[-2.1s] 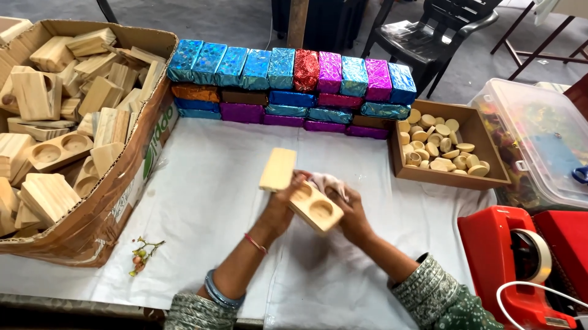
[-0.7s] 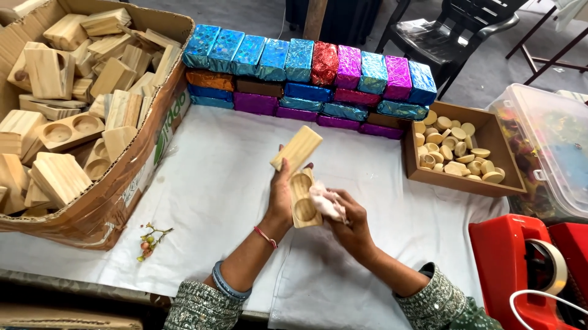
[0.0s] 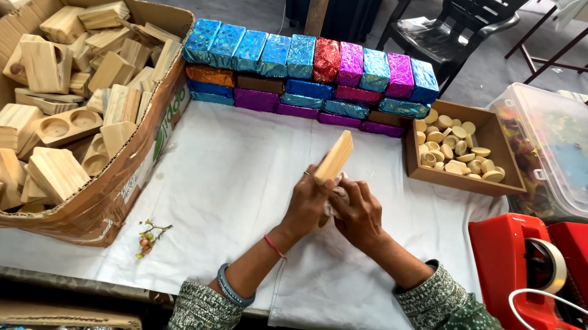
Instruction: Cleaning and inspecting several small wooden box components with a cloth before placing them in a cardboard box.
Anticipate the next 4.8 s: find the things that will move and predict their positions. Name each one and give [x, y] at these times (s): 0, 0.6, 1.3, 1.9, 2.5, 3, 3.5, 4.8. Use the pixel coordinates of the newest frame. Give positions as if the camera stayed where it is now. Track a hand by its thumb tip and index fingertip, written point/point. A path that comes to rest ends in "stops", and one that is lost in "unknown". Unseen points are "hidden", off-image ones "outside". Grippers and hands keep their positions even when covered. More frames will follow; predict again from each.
wooden two-well box with swivel lid: [328, 179] [329, 178] [323, 187] [306, 173] [327, 174] [311, 171] [317, 172] [325, 184]
small pale pink cloth: [337, 195] [337, 214] [333, 210] [338, 187] [333, 223] [321, 217] [313, 205] [334, 217]
left hand: [329, 175]/[333, 168] [333, 189]/[330, 154] [323, 175]/[325, 148] [295, 160]/[312, 164] [328, 193]/[325, 160] [303, 164]/[316, 155] [298, 162]/[323, 174] [316, 174]/[329, 166]
right hand: [332, 201]/[325, 187] [333, 197]/[325, 195] [334, 212]/[316, 198] [343, 197]/[333, 186] [327, 209]/[323, 200] [322, 220]/[311, 202] [321, 211]/[309, 196] [332, 216]/[321, 193]

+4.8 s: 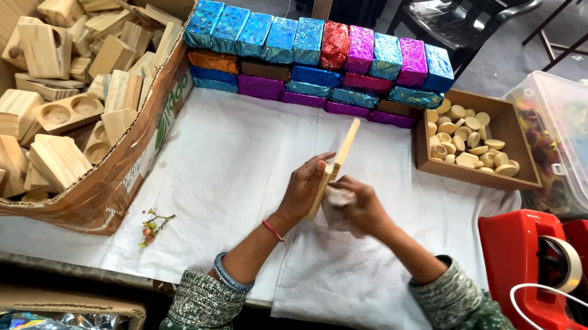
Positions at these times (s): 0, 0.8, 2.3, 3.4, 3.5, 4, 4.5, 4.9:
wooden two-well box with swivel lid: [331, 174] [318, 165] [326, 193] [329, 188] [329, 189] [335, 177] [337, 168] [330, 176]
small pale pink cloth: [339, 207] [321, 204] [388, 154] [357, 177] [349, 181] [375, 170] [354, 181] [344, 189]
left hand: [323, 163]/[335, 156] [297, 149]/[325, 150] [346, 208]/[350, 159] [326, 209]/[318, 178] [326, 209]/[319, 178] [335, 193]/[326, 164] [325, 167]/[326, 161] [316, 164]/[330, 181]
right hand: [337, 207]/[327, 183] [328, 213]/[319, 197] [384, 161]/[383, 147] [366, 184]/[361, 160] [357, 195]/[345, 170] [369, 174]/[368, 159] [358, 189]/[349, 176] [335, 204]/[333, 185]

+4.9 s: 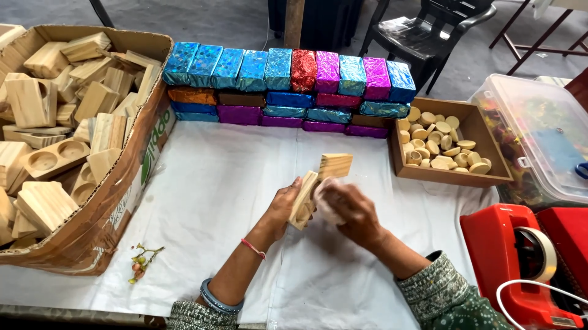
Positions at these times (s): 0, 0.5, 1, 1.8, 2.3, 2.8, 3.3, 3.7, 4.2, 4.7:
wooden two-well box with swivel lid: [314, 188] [323, 191] [324, 194] [323, 186] [334, 176] [320, 195] [318, 176] [321, 179] [318, 184] [325, 191]
small pale pink cloth: [328, 199] [367, 169] [337, 194] [332, 197] [341, 221] [331, 198] [335, 218] [340, 191] [336, 200] [346, 205]
left hand: [299, 178]/[315, 193] [312, 183]/[325, 191] [311, 183]/[330, 194] [311, 183]/[329, 188] [320, 193]/[322, 164] [306, 181]/[324, 200] [317, 187]/[315, 171] [307, 179]/[323, 182] [303, 179]/[311, 168] [313, 185]/[325, 178]
right hand: [321, 214]/[317, 196] [360, 169]/[362, 157] [336, 201]/[335, 185] [329, 210]/[320, 188] [344, 198]/[332, 190] [329, 202]/[317, 190] [333, 208]/[326, 194] [332, 193]/[331, 173] [336, 201]/[332, 184] [342, 192]/[331, 182]

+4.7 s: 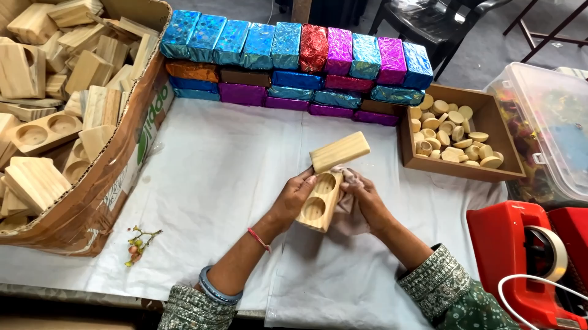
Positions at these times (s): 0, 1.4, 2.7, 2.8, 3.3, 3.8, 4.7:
wooden two-well box with swivel lid: [327, 183] [334, 179] [321, 171] [316, 167] [321, 176] [303, 163] [299, 170]
small pale pink cloth: [348, 199] [374, 200] [354, 192] [356, 193] [339, 184] [340, 179] [344, 187]
left hand: [315, 177]/[328, 170] [327, 188]/[339, 175] [332, 195]/[333, 179] [328, 188]/[329, 172] [328, 196]/[326, 183] [319, 176]/[327, 174] [295, 163]/[295, 163]
right hand: [345, 185]/[333, 174] [379, 179]/[364, 175] [352, 178]/[351, 159] [352, 180]/[351, 170] [330, 211]/[315, 193] [336, 184]/[341, 159] [339, 193]/[336, 180]

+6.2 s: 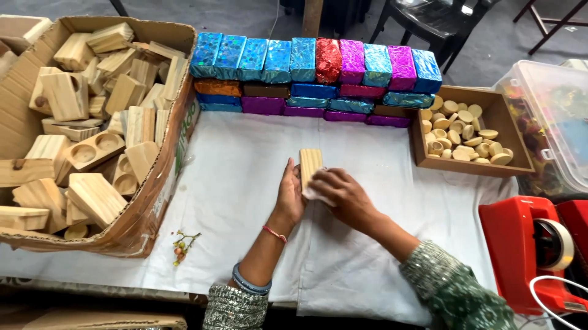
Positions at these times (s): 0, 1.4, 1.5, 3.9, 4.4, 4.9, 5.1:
wooden two-well box with swivel lid: [311, 172] [328, 220] [331, 218] [314, 184] stops
small pale pink cloth: [315, 187] [346, 176] [348, 178] [346, 191] [342, 191] [359, 185] [360, 195]
left hand: [289, 160]/[312, 159] [325, 176]/[331, 182] [326, 175]/[331, 183] unknown
right hand: [323, 195]/[315, 178] [331, 159]/[329, 162] [333, 163]/[331, 165] [341, 210]/[341, 176] [337, 211]/[334, 179] [357, 189]/[356, 166] [348, 208]/[349, 183]

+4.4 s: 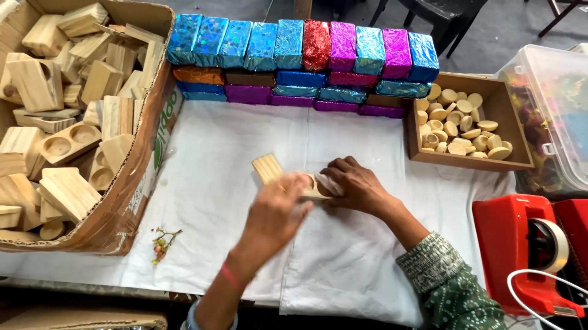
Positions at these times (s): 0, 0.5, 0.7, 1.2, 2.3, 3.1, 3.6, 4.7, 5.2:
wooden two-well box with swivel lid: [296, 182] [303, 181] [303, 181] [308, 178] [316, 173] [319, 172] [320, 170] [303, 178] [303, 178]
small pale pink cloth: [332, 186] [349, 180] [350, 190] [354, 184] [346, 177] [359, 178] [350, 184] [442, 198] [437, 200]
left hand: [313, 211]/[309, 182] [306, 199]/[294, 172] [307, 199]/[293, 172] [308, 197]/[295, 169] [323, 192]/[309, 164] [321, 190]/[309, 163] [321, 190]/[311, 164] [392, 168]/[393, 147] [443, 113]/[448, 108]
right hand: [326, 206]/[324, 173] [347, 184]/[348, 160] [337, 203]/[339, 177] [349, 167]/[352, 164] [346, 182]/[348, 175] [355, 167]/[352, 158] [325, 183]/[327, 172] [382, 175]/[391, 161] [388, 181]/[395, 164]

